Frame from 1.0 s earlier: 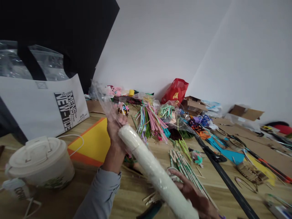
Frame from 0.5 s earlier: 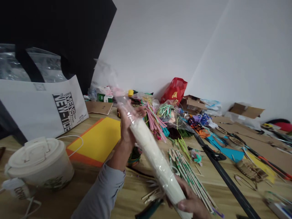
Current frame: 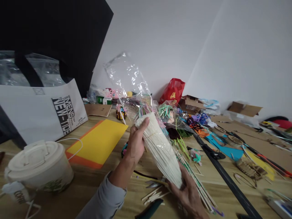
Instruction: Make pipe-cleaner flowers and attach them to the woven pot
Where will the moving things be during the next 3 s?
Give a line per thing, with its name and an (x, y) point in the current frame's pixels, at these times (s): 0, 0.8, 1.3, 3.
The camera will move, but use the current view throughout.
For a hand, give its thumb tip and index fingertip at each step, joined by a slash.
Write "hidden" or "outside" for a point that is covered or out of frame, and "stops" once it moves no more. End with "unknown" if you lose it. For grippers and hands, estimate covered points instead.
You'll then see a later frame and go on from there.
bundle of white pipe cleaners: (161, 150) (187, 150) (201, 154) (184, 148)
clear plastic sleeve: (139, 106) (88, 108) (148, 117) hidden
left hand: (149, 119)/(149, 117) (97, 108)/(97, 100) (145, 119)/(152, 117) unknown
right hand: (171, 183)/(174, 163) (182, 169)/(182, 165) (200, 177)/(190, 166) (183, 162)/(176, 161)

